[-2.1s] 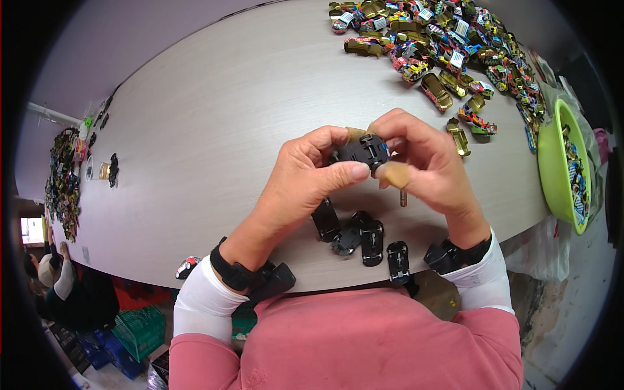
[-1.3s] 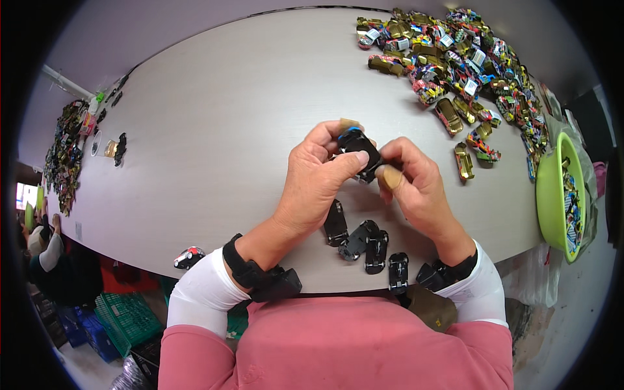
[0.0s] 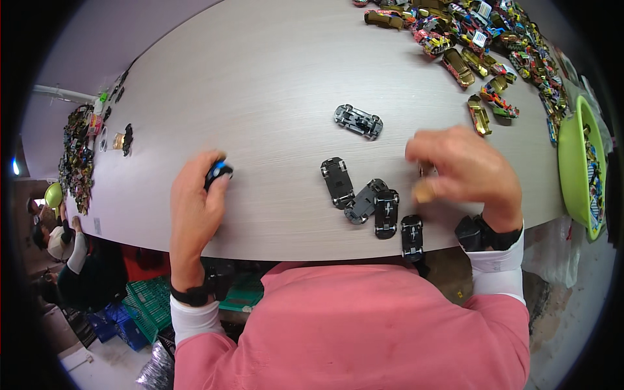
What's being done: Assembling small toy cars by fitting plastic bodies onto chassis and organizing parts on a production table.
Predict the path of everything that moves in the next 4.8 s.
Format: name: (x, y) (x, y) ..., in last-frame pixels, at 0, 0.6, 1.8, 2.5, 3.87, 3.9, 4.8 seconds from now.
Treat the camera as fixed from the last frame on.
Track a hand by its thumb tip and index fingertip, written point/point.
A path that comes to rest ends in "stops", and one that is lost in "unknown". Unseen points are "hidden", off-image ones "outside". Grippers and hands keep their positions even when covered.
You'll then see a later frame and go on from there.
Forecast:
blue and black toy car: (218, 173) (202, 193) stops
black toy car chassis: (359, 122) (361, 125) (340, 109) (339, 116) (341, 121) (340, 121) (353, 139)
red and yellow toy car body: (479, 115) (479, 115) (355, 100) (349, 120) (375, 123) (375, 123) (358, 130)
black toy car chassis: (412, 237) (389, 179) hidden hidden hidden hidden hidden
left hand: (221, 179)/(218, 156) (348, 130)/(369, 113) (351, 119)/(341, 87) (346, 117)/(342, 86) (336, 111)/(347, 85) (335, 111)/(347, 84) (360, 143)/(362, 110)
right hand: (422, 188)/(421, 160) (402, 161)/(402, 136) (361, 119)/(360, 93) (367, 129)/(357, 110) (384, 134)/(386, 95) (384, 133)/(387, 95) (374, 155)/(370, 122)

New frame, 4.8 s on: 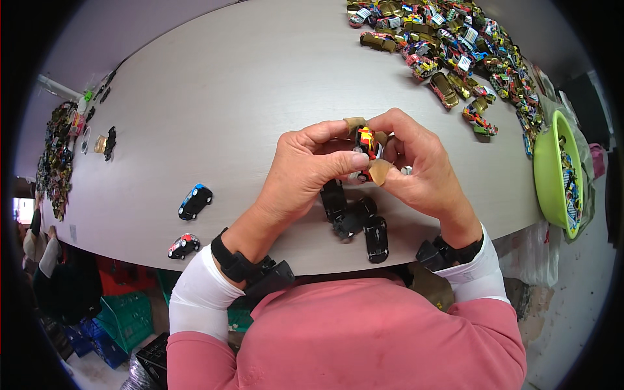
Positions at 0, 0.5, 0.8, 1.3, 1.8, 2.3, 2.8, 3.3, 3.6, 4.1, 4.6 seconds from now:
black toy car chassis: (360, 153) (367, 149) (369, 146) (359, 160) (350, 150) (350, 170) (218, 193) (184, 204) stops
red and yellow toy car body: (368, 144) (376, 141) (381, 139) (355, 152) (349, 143) (352, 163) (219, 186) (179, 198) stops
red patterned toy car body: (444, 90) (444, 90) (444, 90) (444, 90) (444, 90) (444, 90) (447, 84) (421, 92) (379, 127) (380, 121) (380, 134)
left hand: (363, 157)/(364, 127) (367, 159)/(373, 130) (367, 156)/(371, 140) (365, 169)/(363, 162) (355, 142)/(361, 129) (359, 175)/(360, 164) (214, 196)/(214, 176) (322, 191)/(326, 153) (376, 130)/(373, 112) (362, 124)/(362, 110) (355, 130)/(357, 123)
right hand: (374, 169)/(372, 138) (376, 161)/(376, 136) (376, 163)/(377, 137) (380, 152)/(379, 150) (379, 146)/(377, 150) (370, 164)/(370, 159) (449, 89)/(452, 83) (423, 106)/(427, 94) (389, 140)/(392, 128) (386, 139)/(386, 109) (388, 138)/(388, 113)

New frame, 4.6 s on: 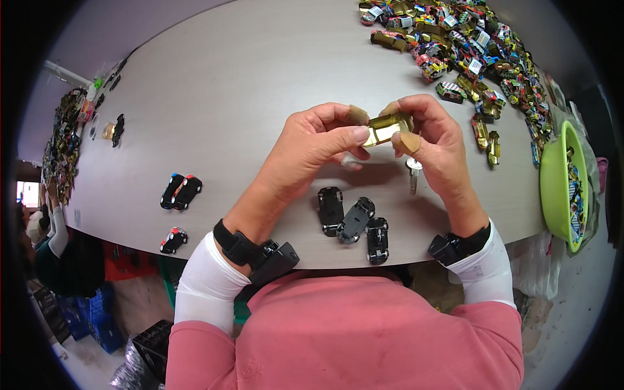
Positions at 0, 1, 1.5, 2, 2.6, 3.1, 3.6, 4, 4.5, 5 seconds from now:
black toy car chassis: (331, 211) (321, 158) (333, 122) (347, 129) (336, 118) (357, 136) (357, 121) (362, 126) (371, 141) (369, 134)
red patterned toy car body: (386, 130) (373, 135) (386, 158) (373, 129) (377, 141) (384, 131) (402, 123) (395, 127) (378, 135) (384, 133)
left hand: (361, 124)/(365, 118) (307, 173)/(315, 156) (334, 120)/(327, 103) (357, 135)/(358, 119) (355, 121)/(357, 117) (357, 133)/(362, 107) (350, 116)/(353, 85) (359, 127)/(363, 98) (367, 149)/(370, 119) (374, 149)/(373, 125)
right hand: (395, 134)/(396, 110) (397, 136)/(391, 123) (393, 154)/(386, 132) (383, 138)/(379, 111) (391, 156)/(385, 141) (386, 140)/(384, 109) (395, 140)/(406, 96) (391, 145)/(399, 109) (381, 158)/(379, 128) (376, 157)/(376, 127)

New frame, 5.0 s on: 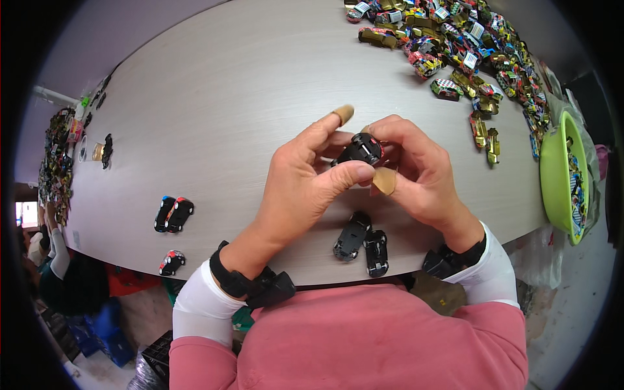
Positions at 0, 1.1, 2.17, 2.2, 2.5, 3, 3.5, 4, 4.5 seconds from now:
black toy car chassis: (361, 152) (345, 155) (269, 166) (265, 163) (252, 171) stops
red patterned toy car body: (376, 149) (343, 134) (269, 160) (266, 156) (247, 166) stops
dark gray toy car chassis: (352, 236) (352, 236) (352, 236) (352, 236) (352, 236) (341, 196) (335, 146) (346, 145) (349, 143)
green patterned toy car body: (447, 90) (447, 90) (448, 88) (445, 86) (436, 129) (433, 121) (407, 115) (379, 144) (385, 142)
left hand: (367, 165)/(366, 138) (350, 150)/(351, 126) (269, 165)/(268, 143) (262, 160)/(261, 137) (336, 222)/(335, 189) (332, 202)/(346, 180) (328, 134)/(341, 117) (338, 135)/(348, 114) (340, 135)/(350, 109)
right hand: (369, 174)/(368, 141) (366, 175)/(370, 172) (444, 91)/(447, 79) (444, 92)/(447, 81) (441, 122)/(440, 116) (429, 112)/(444, 116) (417, 128)/(416, 109) (384, 160)/(375, 116) (385, 163)/(391, 109)

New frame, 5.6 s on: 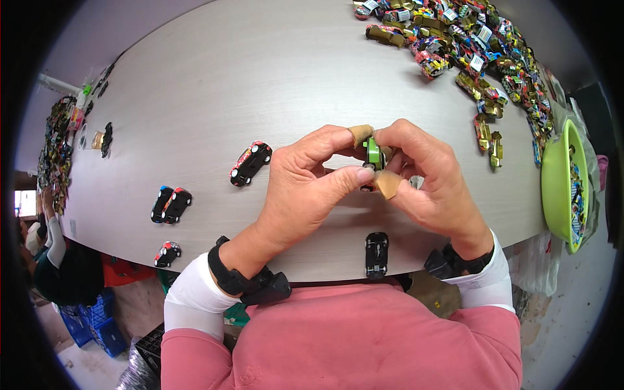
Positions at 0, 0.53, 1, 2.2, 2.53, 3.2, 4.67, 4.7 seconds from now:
dark gray toy car chassis: (368, 159) (355, 160) (353, 178) (360, 173) (265, 175) (203, 184) stops
green patterned toy car body: (374, 153) (364, 146) (353, 172) (359, 166) (265, 168) (201, 176) stops
black toy car chassis: (376, 255) (376, 255) (376, 255) (376, 255) (376, 255) (359, 199) (335, 143) (337, 144)
red and yellow toy car body: (482, 134) (482, 134) (482, 134) (482, 134) (482, 134) (428, 144) (361, 134) (354, 136)
left hand: (368, 175)/(372, 134) (371, 176)/(372, 138) (365, 186)/(367, 129) (361, 179)/(364, 170) (267, 184)/(268, 163) (348, 214)/(357, 194) (327, 136)/(336, 117) (329, 137)/(337, 117)
right hand: (382, 175)/(376, 150) (384, 164)/(379, 157) (379, 176)/(371, 167) (379, 171)/(380, 165) (405, 149)/(416, 136) (434, 141)/(424, 123) (375, 149)/(375, 133) (370, 156)/(367, 138)

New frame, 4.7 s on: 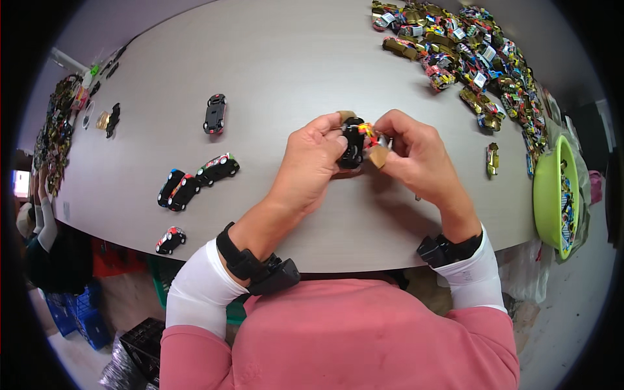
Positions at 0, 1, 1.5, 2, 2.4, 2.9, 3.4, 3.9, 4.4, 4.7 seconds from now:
black toy car chassis: (352, 142) (360, 144) (366, 154) (371, 152) (371, 155) (381, 158) (375, 169) (365, 171) (322, 152) (324, 180)
red and yellow toy car body: (371, 136) (393, 142) (377, 145) (382, 142) (382, 144) (385, 144) (383, 170) (348, 162) (309, 155) (313, 183)
left hand: (346, 135)/(352, 118) (358, 139)/(362, 112) (365, 159)/(364, 127) (370, 159)/(369, 121) (372, 163)/(373, 132) (375, 162)/(387, 140) (376, 181)/(377, 165) (357, 187)/(350, 174) (314, 178)/(302, 166) (299, 205)/(304, 182)
right hand: (382, 156)/(380, 139) (391, 155)/(396, 127) (381, 166)/(381, 143) (382, 164)/(383, 136) (381, 168)/(381, 141) (387, 157)/(384, 146) (400, 165)/(394, 153) (373, 164)/(369, 162) (342, 177)/(340, 162) (339, 192)/(342, 195)

